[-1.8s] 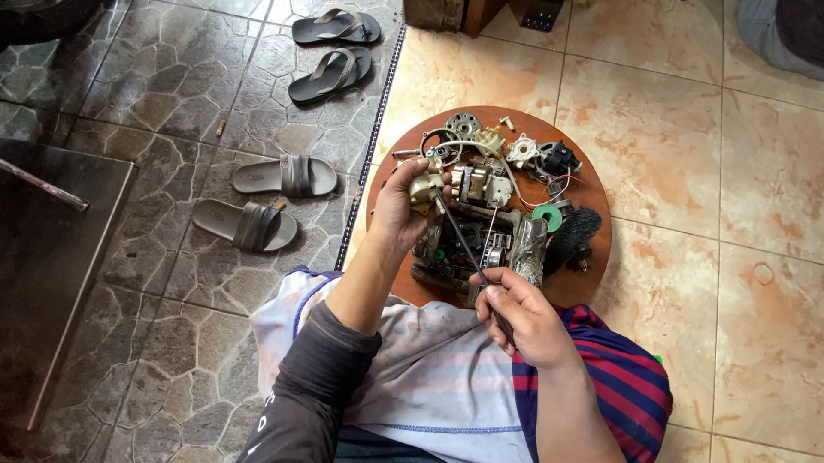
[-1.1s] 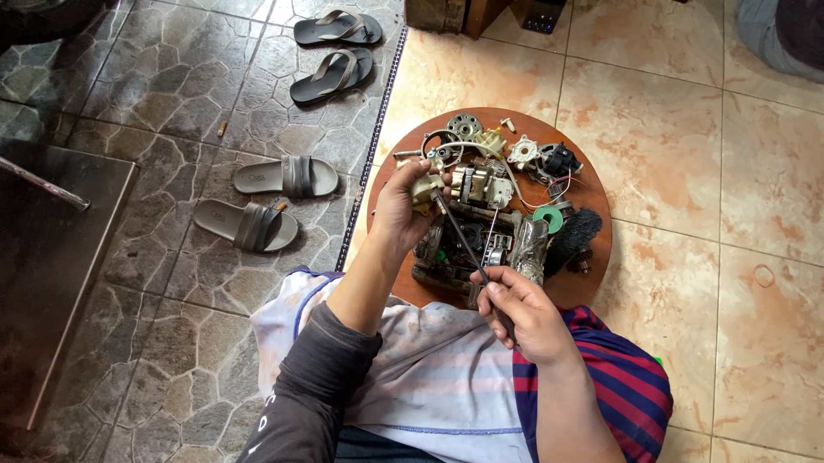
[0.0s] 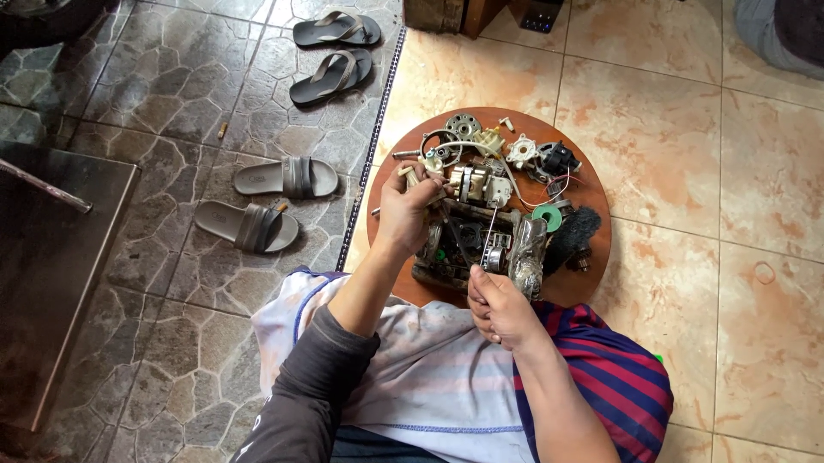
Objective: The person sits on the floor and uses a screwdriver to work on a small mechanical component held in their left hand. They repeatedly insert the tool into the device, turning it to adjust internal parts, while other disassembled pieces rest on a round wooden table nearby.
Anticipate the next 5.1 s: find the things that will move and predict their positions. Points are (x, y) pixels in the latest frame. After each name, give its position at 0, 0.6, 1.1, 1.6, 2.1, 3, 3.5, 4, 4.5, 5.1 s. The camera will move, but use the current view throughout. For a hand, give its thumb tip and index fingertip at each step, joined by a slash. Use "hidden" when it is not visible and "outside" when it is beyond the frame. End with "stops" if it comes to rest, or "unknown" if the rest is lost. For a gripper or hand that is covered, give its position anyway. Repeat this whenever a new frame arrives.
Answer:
left hand: (439, 180)/(421, 179) (443, 188)/(425, 182) (419, 172)/(401, 171) (428, 180)/(408, 175) (430, 184)/(413, 177) (425, 181)/(409, 174) (432, 184)/(412, 178) (433, 179)/(414, 175) (436, 184)/(418, 175) (437, 189)/(421, 179)
right hand: (477, 261)/(485, 302) (481, 270)/(494, 302) (516, 285)/(493, 252) (493, 276)/(467, 266) (485, 281)/(469, 270) (497, 287)/(476, 260) (486, 278)/(470, 265) (483, 286)/(471, 260) stops

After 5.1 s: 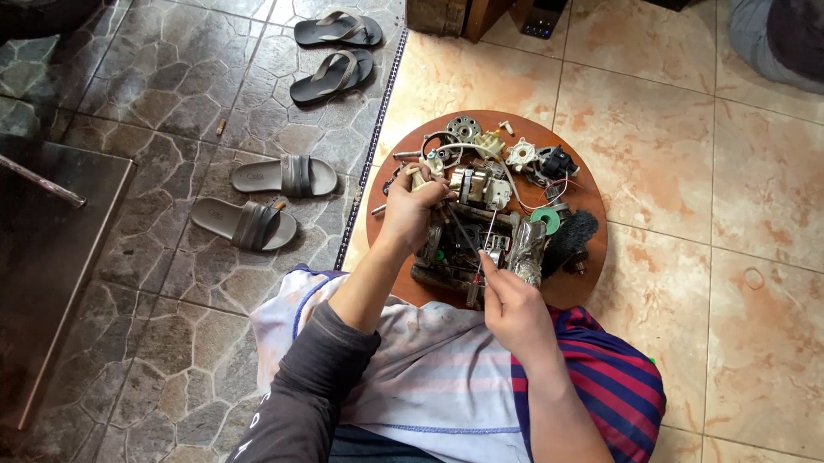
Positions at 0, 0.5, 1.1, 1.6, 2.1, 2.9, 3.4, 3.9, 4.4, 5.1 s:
cream plastic pump component: (421, 181) (418, 184) (419, 183) (418, 182) (418, 181) (421, 182) (424, 186) (446, 190) (429, 181) (464, 208)
dark-shaft screwdriver with amber handle: (480, 261) (490, 263) (481, 265) (478, 266) (475, 268) (479, 265) (499, 266) (478, 265) (456, 257) (478, 262)
left hand: (443, 188)/(427, 178) (430, 174)/(416, 170) (437, 183)/(419, 172) (438, 180)/(421, 171) (440, 182)/(423, 173) (442, 182)/(426, 175) (425, 163)/(416, 164) (431, 172)/(447, 160) (412, 150)/(433, 154) (465, 189)/(469, 195)
right hand: (491, 284)/(475, 253) (518, 294)/(493, 245) (489, 288)/(476, 263) (489, 287)/(476, 263) (486, 285)/(473, 260) (492, 278)/(475, 259) (505, 290)/(496, 259) (471, 297)/(473, 266) (451, 290)/(468, 264) (475, 267)/(480, 242)

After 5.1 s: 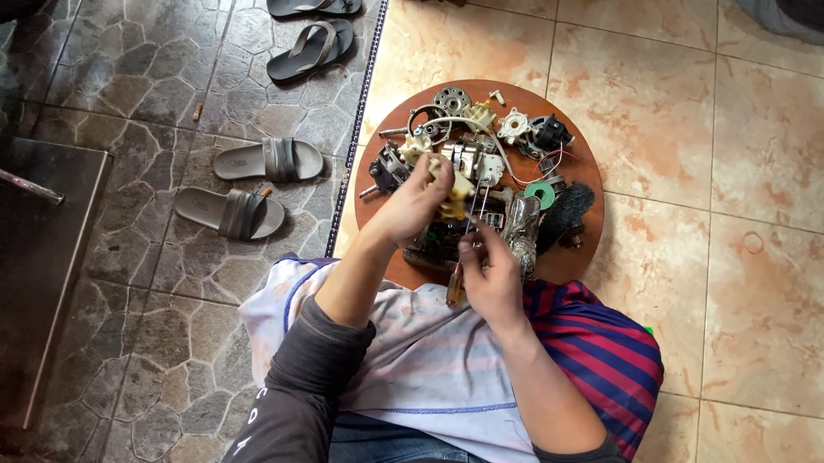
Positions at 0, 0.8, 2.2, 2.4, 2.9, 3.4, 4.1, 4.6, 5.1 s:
cream plastic pump component: (449, 184) (474, 194) (432, 167) (429, 162) (433, 167) (433, 166) (430, 164) stops
thin screwdriver with clear red handle: (478, 226) (478, 226) (476, 229) (474, 227) (478, 256) stops
left hand: (449, 164)/(453, 169) (473, 198)/(482, 171) (419, 151)/(418, 140) (417, 151)/(417, 138) (430, 155)/(429, 138) (431, 159)/(425, 137) (445, 159)/(427, 141) stops
right hand: (463, 245)/(467, 219) (530, 231)/(530, 210) (466, 245)/(479, 222) (469, 246)/(484, 220) (483, 260)/(470, 231) (480, 259)/(467, 232) (480, 252)/(465, 225) (479, 258)/(460, 225) (484, 262)/(463, 219)

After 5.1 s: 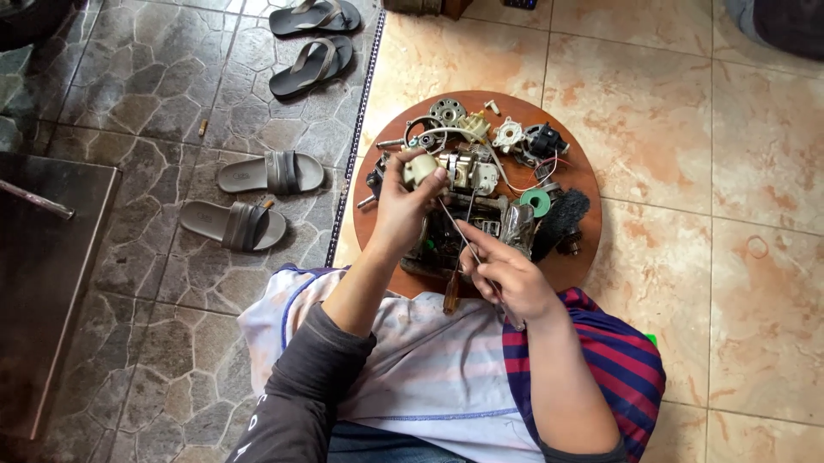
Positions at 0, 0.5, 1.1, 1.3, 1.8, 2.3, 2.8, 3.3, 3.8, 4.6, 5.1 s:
cream plastic pump component: (421, 171) (407, 160) (401, 158) (401, 161) (404, 161) (404, 164) (403, 164) (411, 165) (418, 166) (414, 167) (426, 166)
thin screwdriver with clear red handle: (478, 260) (458, 255) (468, 257) (472, 245) (471, 254) (474, 255) (471, 254) (478, 256) (488, 256) (488, 258) (495, 246)
left hand: (443, 169)/(425, 151) (428, 161)/(403, 141) (419, 158)/(394, 143) (417, 157)/(398, 147) (417, 154)/(409, 136) (420, 156)/(412, 141) (418, 158)/(412, 143) (438, 171)/(419, 145) (442, 170)/(428, 146) (442, 176)/(423, 152) (417, 152)/(425, 137)
right hand: (481, 268)/(460, 225) (501, 281)/(465, 222) (504, 259)/(475, 234) (515, 247)/(486, 227) (483, 253)/(465, 246) (479, 257)/(462, 249) (479, 262)/(468, 245) (485, 259)/(475, 243) (503, 257)/(483, 241) (492, 264)/(473, 242) (497, 262)/(492, 242)

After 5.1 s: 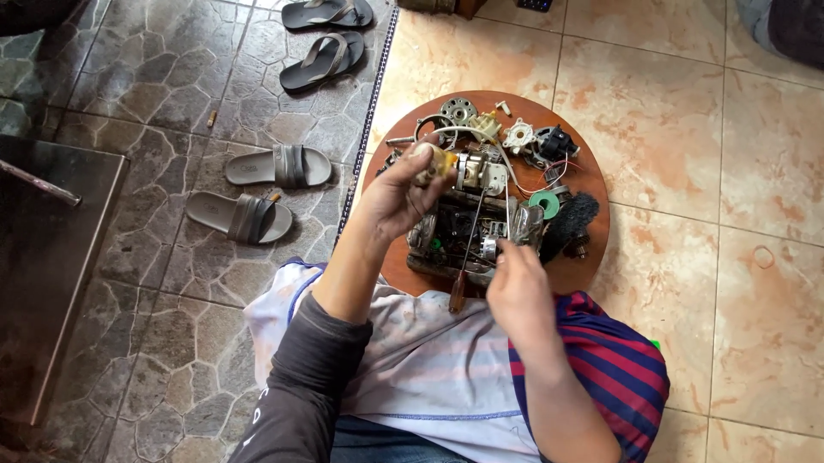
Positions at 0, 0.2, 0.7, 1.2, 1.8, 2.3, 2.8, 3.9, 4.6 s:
dark-shaft screwdriver with amber handle: (467, 250) (467, 250) (467, 250) (473, 250) (508, 258) (489, 259) stops
thin screwdriver with clear red handle: (507, 240) (492, 242) (486, 234) (472, 248) stops
left hand: (426, 150)/(433, 135) (430, 155)/(439, 137) (433, 157)/(437, 137) (431, 154)/(433, 139) (428, 152)/(427, 136) (423, 149)/(420, 133) (428, 154)/(422, 136) (443, 160)/(428, 136) (443, 161)/(429, 137)
right hand: (502, 262)/(497, 242) (474, 264)/(484, 243) (449, 255)/(470, 260) (468, 257)/(475, 266) (513, 262)/(500, 263) (506, 273)/(485, 255) (507, 276)/(486, 258) stops

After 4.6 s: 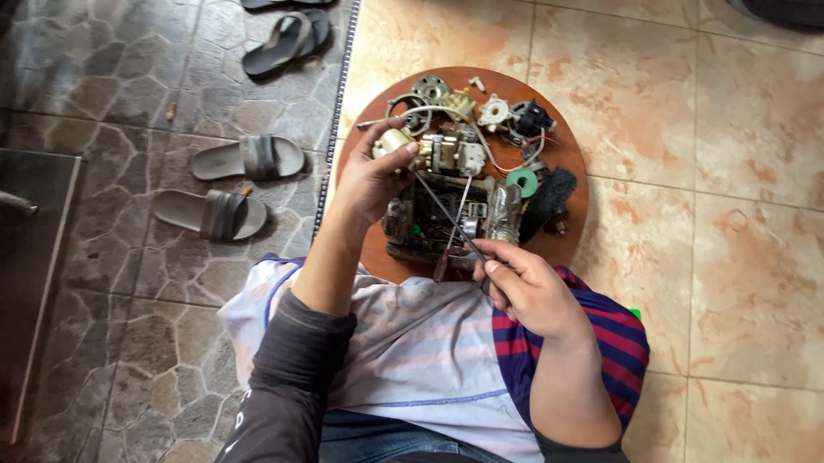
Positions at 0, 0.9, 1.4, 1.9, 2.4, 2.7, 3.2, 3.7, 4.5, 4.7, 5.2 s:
cream plastic pump component: (395, 148) (392, 141) (410, 149) (458, 148) (468, 164) (500, 202) (498, 193) (518, 184) (438, 152) (423, 148) (420, 149)
dark-shaft screwdriver with amber handle: (471, 244) (479, 243) (493, 226) (486, 226) (482, 233) (491, 225) (508, 213) (525, 199) (501, 245) (494, 241) (493, 240)
left hand: (417, 145)/(401, 120) (405, 140)/(387, 115) (429, 140)/(387, 127) (495, 156)/(459, 118) (521, 164)/(467, 134) (544, 199)/(495, 166) (540, 189)/(492, 157) (561, 181)/(513, 142) (430, 124)/(439, 118) (430, 133)/(427, 121) (430, 132)/(424, 122)
right hand: (492, 263)/(473, 243) (497, 262)/(477, 239) (492, 235)/(482, 221) (477, 234)/(471, 215) (479, 244)/(475, 223) (481, 244)/(470, 227) (496, 263)/(490, 247) (530, 230)/(526, 207) (522, 275)/(509, 248) (515, 270)/(498, 243) (511, 269)/(497, 243)

